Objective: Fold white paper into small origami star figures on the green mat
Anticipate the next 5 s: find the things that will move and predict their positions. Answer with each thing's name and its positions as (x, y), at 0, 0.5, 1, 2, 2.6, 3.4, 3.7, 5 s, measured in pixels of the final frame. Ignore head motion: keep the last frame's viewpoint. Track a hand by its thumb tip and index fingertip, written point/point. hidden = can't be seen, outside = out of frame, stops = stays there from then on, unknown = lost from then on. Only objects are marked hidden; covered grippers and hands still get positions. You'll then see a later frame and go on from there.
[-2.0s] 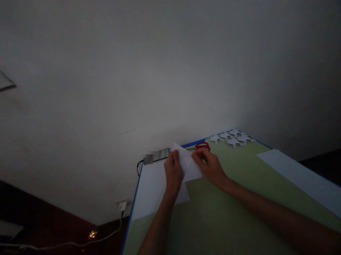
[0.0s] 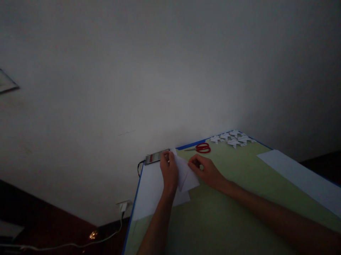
folded white paper: (184, 174) (185, 170) (185, 170) (186, 169) (190, 173) (199, 186) (199, 185) (203, 175)
left hand: (171, 152)/(172, 154) (171, 150)/(173, 153) (173, 151)/(173, 154) (171, 150)/(173, 153) (184, 154)/(184, 157) (191, 164)/(191, 168) (192, 165)/(189, 169) (193, 168)/(192, 172)
right hand: (189, 163)/(190, 166) (191, 160)/(191, 163) (191, 161)/(192, 164) (192, 159)/(193, 162) (191, 157)/(190, 156) (192, 158)/(193, 161) (193, 156)/(194, 159) (199, 148)/(199, 151)

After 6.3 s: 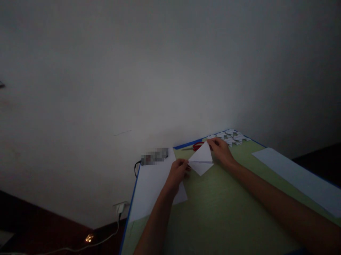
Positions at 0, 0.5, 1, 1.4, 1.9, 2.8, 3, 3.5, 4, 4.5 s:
folded white paper: (202, 159) (192, 156) (190, 159) (194, 161) (192, 160) (187, 166) (191, 165) (193, 165) (195, 158) (191, 159)
left hand: (189, 161)/(189, 165) (181, 159)/(181, 159) (177, 151)/(181, 156) (195, 164)/(189, 158) (188, 158)/(187, 160) (185, 157)/(184, 156) (188, 157)/(188, 160) (190, 158)/(190, 161) (198, 162)/(191, 155) (196, 163)/(189, 157)
right hand: (207, 140)/(208, 144) (203, 148)/(198, 136) (197, 151)/(194, 148) (197, 148)/(198, 150) (193, 155)/(194, 148) (188, 163)/(183, 158) (191, 158)/(189, 156) (193, 158)/(191, 156) (200, 147)/(194, 139) (192, 154)/(188, 147)

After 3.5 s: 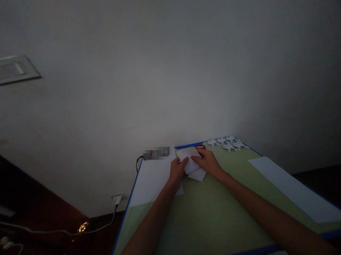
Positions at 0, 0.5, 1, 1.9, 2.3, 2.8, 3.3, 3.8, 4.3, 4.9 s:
folded white paper: (191, 163) (194, 157) (190, 157) (193, 161) (195, 165) (193, 170) (189, 169) (190, 172) (193, 176) (196, 177)
left hand: (189, 156)/(189, 159) (196, 160)/(190, 154) (194, 161)/(189, 156) (198, 165)/(188, 151) (195, 165)/(188, 159) (188, 164)/(183, 157) (183, 165)/(178, 156) (189, 167)/(185, 162) (195, 167)/(192, 166) (198, 168)/(198, 167)
right hand: (192, 157)/(191, 155) (200, 148)/(195, 140) (192, 153)/(188, 146) (192, 158)/(193, 139) (196, 158)/(197, 144) (209, 168)/(198, 171) (204, 171)/(195, 169) (200, 179)/(197, 179) (197, 171)/(198, 166) (198, 169)/(198, 165)

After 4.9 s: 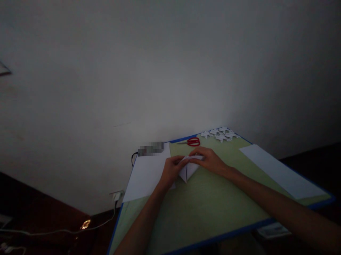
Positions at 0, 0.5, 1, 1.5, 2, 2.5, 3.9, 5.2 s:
folded white paper: (188, 169) (189, 169) (189, 168) (189, 169) (188, 164) (185, 161) stops
left hand: (190, 160)/(190, 159) (189, 159)/(190, 160) (190, 158)/(190, 160) (190, 159)/(191, 160) (187, 157)/(187, 157) (183, 155)/(184, 155) (181, 154)/(182, 155) (180, 155)/(181, 155)
right hand: (190, 161)/(190, 157) (189, 161)/(189, 158) (190, 159)/(190, 157) (190, 159)/(190, 158) (192, 157)/(191, 153) (195, 155)/(200, 152) (198, 156)/(200, 149) (200, 154)/(198, 146)

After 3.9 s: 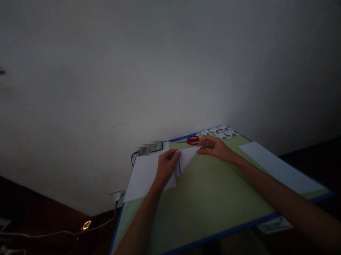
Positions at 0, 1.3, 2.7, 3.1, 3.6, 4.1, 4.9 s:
left hand: (181, 152)/(181, 153) (180, 153)/(181, 154) (180, 153)/(182, 154) (180, 153)/(181, 155) (181, 149)/(181, 151) (180, 148)/(181, 151) (175, 148)/(177, 152)
right hand: (198, 154)/(199, 147) (200, 152)/(197, 144) (200, 150)/(201, 152) (201, 149)/(200, 151) (193, 151)/(190, 149) (188, 159)/(190, 162) (186, 162)/(187, 162)

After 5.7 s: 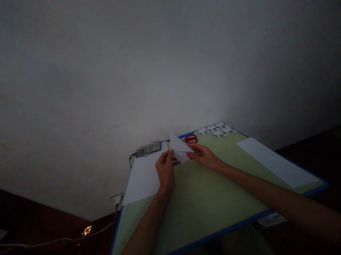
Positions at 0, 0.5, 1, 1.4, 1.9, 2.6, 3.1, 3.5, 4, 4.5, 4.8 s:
folded white paper: (179, 148) (179, 147) (181, 146) (182, 147) (196, 159) (198, 160) (198, 161) (200, 162) (202, 162) (201, 171) (200, 171)
left hand: (173, 151)/(174, 152) (175, 150)/(175, 152) (176, 150)/(177, 152) (177, 150)/(177, 152) (189, 157)/(190, 159) (190, 158)/(191, 161) (190, 159)/(191, 163) (193, 160)/(194, 164) (195, 158)/(194, 163) (194, 157)/(193, 164) (192, 157)/(191, 165)
right hand: (187, 152)/(184, 148) (190, 148)/(189, 151) (191, 146)/(190, 150) (191, 146)/(190, 150) (193, 139)/(192, 146) (193, 139)/(194, 145) (195, 137)/(196, 142) (195, 137)/(198, 146) (195, 137)/(199, 145) (188, 145)/(193, 153) (187, 147)/(194, 155)

